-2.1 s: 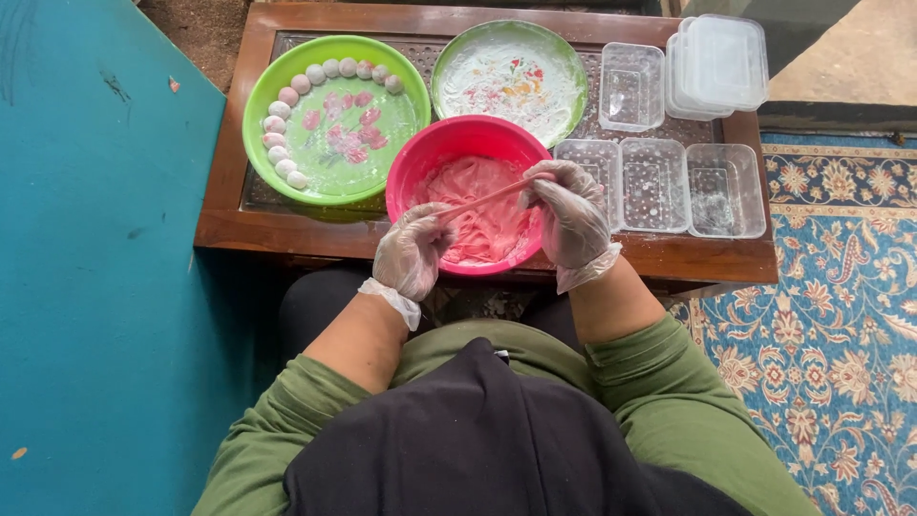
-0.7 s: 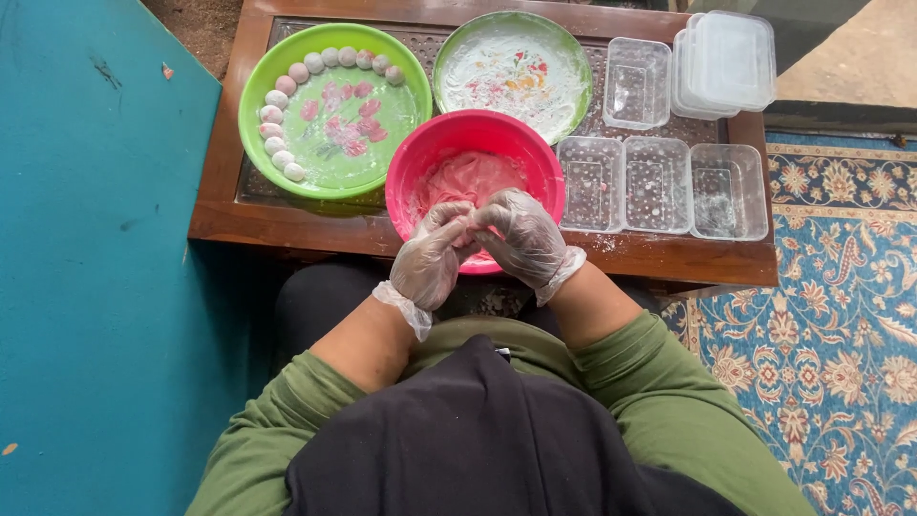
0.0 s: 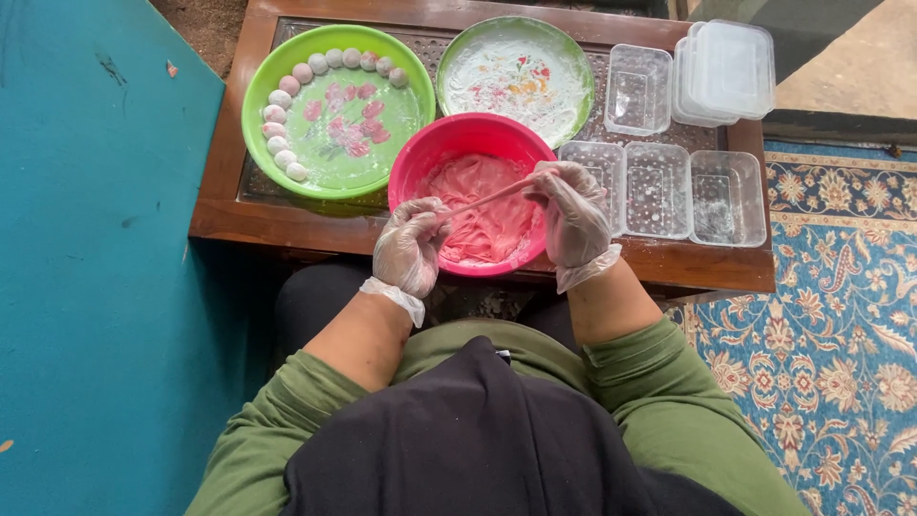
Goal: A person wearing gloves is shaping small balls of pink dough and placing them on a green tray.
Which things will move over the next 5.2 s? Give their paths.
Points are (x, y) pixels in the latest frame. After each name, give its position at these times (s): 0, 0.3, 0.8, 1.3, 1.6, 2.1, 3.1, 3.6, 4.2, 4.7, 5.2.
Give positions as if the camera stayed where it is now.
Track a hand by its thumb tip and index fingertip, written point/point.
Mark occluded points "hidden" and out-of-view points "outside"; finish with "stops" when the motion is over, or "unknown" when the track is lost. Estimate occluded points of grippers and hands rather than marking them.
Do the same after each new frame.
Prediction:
small piece of pink dough: (484, 201) (458, 223) (473, 220) (448, 217) (461, 219) (422, 204) (445, 217) (450, 225) (464, 222) (476, 220) (403, 212)
left hand: (439, 213)/(430, 204) (439, 206)/(448, 203) (471, 223)/(466, 205) (440, 220)/(441, 205) (456, 219)/(458, 202) (414, 204)/(419, 186) (402, 198)/(427, 177) (447, 214)/(451, 187) (435, 191)/(454, 163) (475, 221)/(479, 192) (397, 200)/(404, 188)
right hand: (538, 172)/(538, 176) (484, 201)/(484, 199) (471, 217)/(469, 212) (500, 190)/(500, 179) (456, 222)/(453, 208) (486, 224)/(491, 196) (449, 216)/(443, 189) (444, 237)/(438, 200) (398, 290)/(378, 232) (475, 184)/(466, 150) (460, 225)/(462, 223)

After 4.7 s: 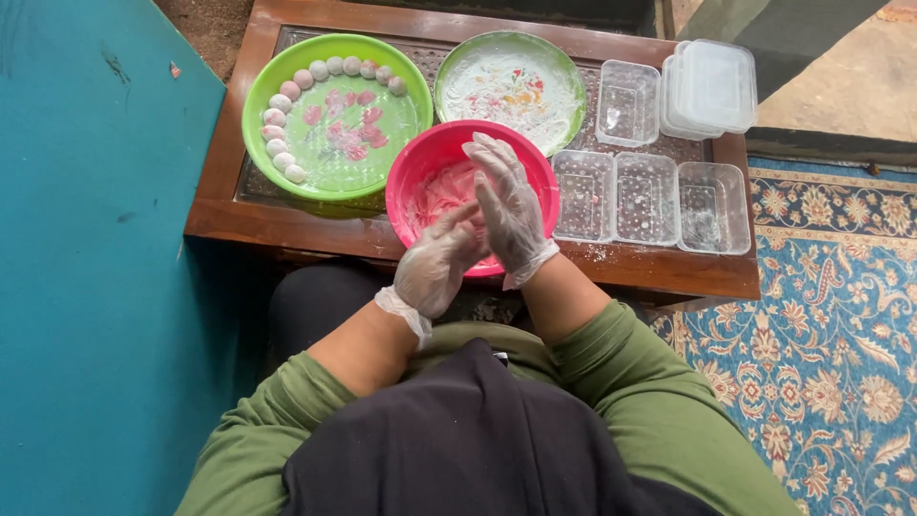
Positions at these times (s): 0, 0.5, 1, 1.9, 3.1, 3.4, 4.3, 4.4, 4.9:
small piece of pink dough: (474, 219) (402, 212) (399, 215) (404, 215) (450, 225) (437, 230) (461, 248) (457, 246) (467, 240)
left hand: (474, 220)/(477, 193) (397, 199)/(404, 188) (394, 205)/(402, 197) (404, 212)/(404, 192) (449, 216)/(448, 199) (439, 220)/(442, 202) (467, 247)/(469, 237) (457, 238)/(459, 237) (464, 246)/(467, 240)
right hand: (475, 184)/(467, 151) (457, 229)/(459, 227) (444, 229)/(443, 232) (478, 227)/(475, 228) (444, 242)/(454, 221) (447, 250)/(442, 232) (464, 258)/(468, 246) (465, 257)/(466, 227) (470, 241)/(472, 245)

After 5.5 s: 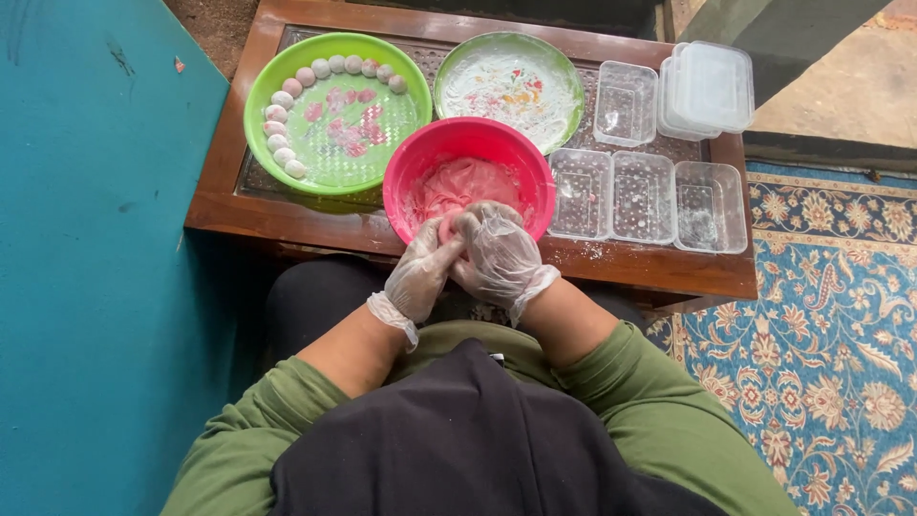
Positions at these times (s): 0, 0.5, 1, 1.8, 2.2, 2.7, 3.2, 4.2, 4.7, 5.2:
small piece of pink dough: (450, 226) (462, 229) (467, 232) (453, 233) (454, 239) (479, 221) (447, 235) (455, 236) (458, 237) (478, 219)
left hand: (460, 227)/(459, 214) (464, 249)/(466, 233) (460, 236)/(469, 231) (454, 222)/(458, 228) (460, 232)/(455, 239) (456, 231)/(457, 236) (448, 229)/(441, 233) (457, 226)/(463, 226) (463, 240)/(459, 239) (445, 227)/(450, 231)
right hand: (442, 247)/(449, 239) (465, 229)/(461, 234) (461, 219)/(462, 232) (455, 236)/(454, 213) (461, 228)/(465, 203) (504, 195)/(506, 195) (455, 243)/(463, 196) (443, 251)/(434, 217) (458, 247)/(460, 238) (493, 217)/(497, 205)

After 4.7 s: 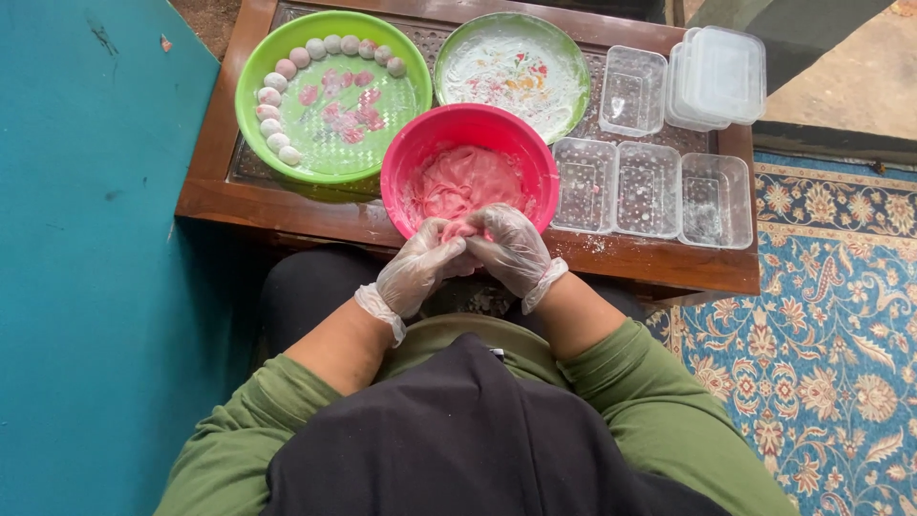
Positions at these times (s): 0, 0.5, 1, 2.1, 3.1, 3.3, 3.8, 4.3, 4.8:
small piece of pink dough: (460, 229) (481, 211) (462, 235) (460, 241) (459, 242) (470, 239) (463, 237) stops
left hand: (465, 233)/(460, 232) (447, 219)/(452, 223) (465, 232)/(455, 239) (471, 248)/(473, 249) (466, 249)/(471, 262) (457, 245)/(459, 260) (449, 227)/(478, 232) (458, 242)/(460, 260) (450, 231)/(471, 234)
right hand: (460, 239)/(461, 230) (497, 210)/(501, 197) (458, 252)/(461, 230) (456, 260)/(468, 259) (456, 256)/(465, 254) (479, 239)/(480, 233) (464, 244)/(469, 221) (471, 238)/(474, 243) (452, 241)/(457, 212)

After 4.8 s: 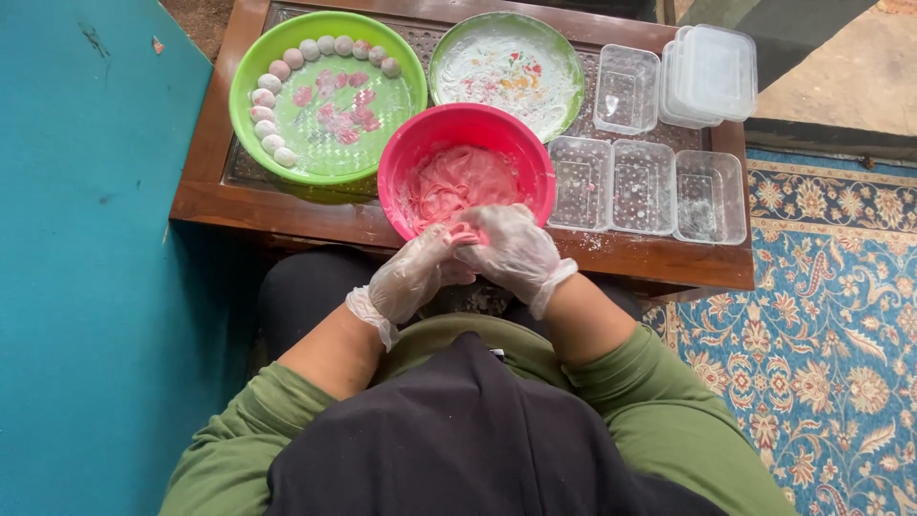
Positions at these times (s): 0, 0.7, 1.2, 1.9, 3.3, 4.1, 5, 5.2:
small piece of pink dough: (463, 234) (485, 212) (443, 252) (495, 202) hidden hidden hidden hidden
left hand: (450, 228)/(471, 230) (444, 234)/(453, 238) (442, 232)/(449, 242) (385, 203)/(453, 202) (444, 157)/(453, 114) (365, 158)/(404, 97) (430, 143)/(407, 95) (391, 218)/(382, 135)
right hand: (452, 238)/(456, 209) (509, 195)/(514, 165) (444, 284)/(427, 206) (516, 184)/(520, 159) (443, 189)/(435, 126) (430, 240)/(420, 170) (440, 196)/(434, 121) (423, 242)/(414, 172)

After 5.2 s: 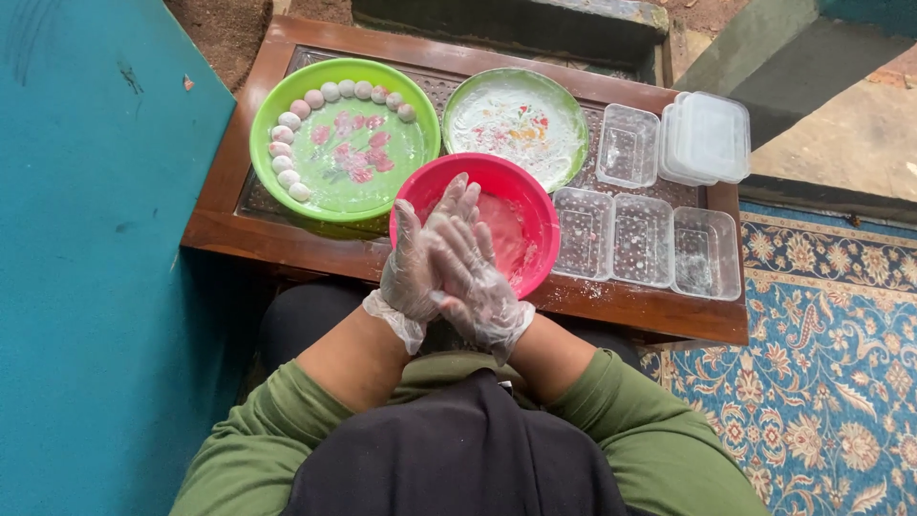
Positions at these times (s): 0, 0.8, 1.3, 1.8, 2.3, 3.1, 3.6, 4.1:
small piece of pink dough: hidden hidden (482, 264) (578, 148) (566, 115) (566, 115) (566, 115) hidden
left hand: (406, 281)/(402, 200) (488, 266)/(478, 226) (432, 219)/(412, 163) (274, 237)/(255, 224) (284, 215)/(260, 203) stops
right hand: (434, 301)/(429, 235) (467, 245)/(456, 175) (467, 245)/(447, 254) (567, 158)/(566, 146) (568, 131)/(561, 123) (548, 174)/(555, 155) (574, 158)/(574, 157) (553, 202)/(557, 174)

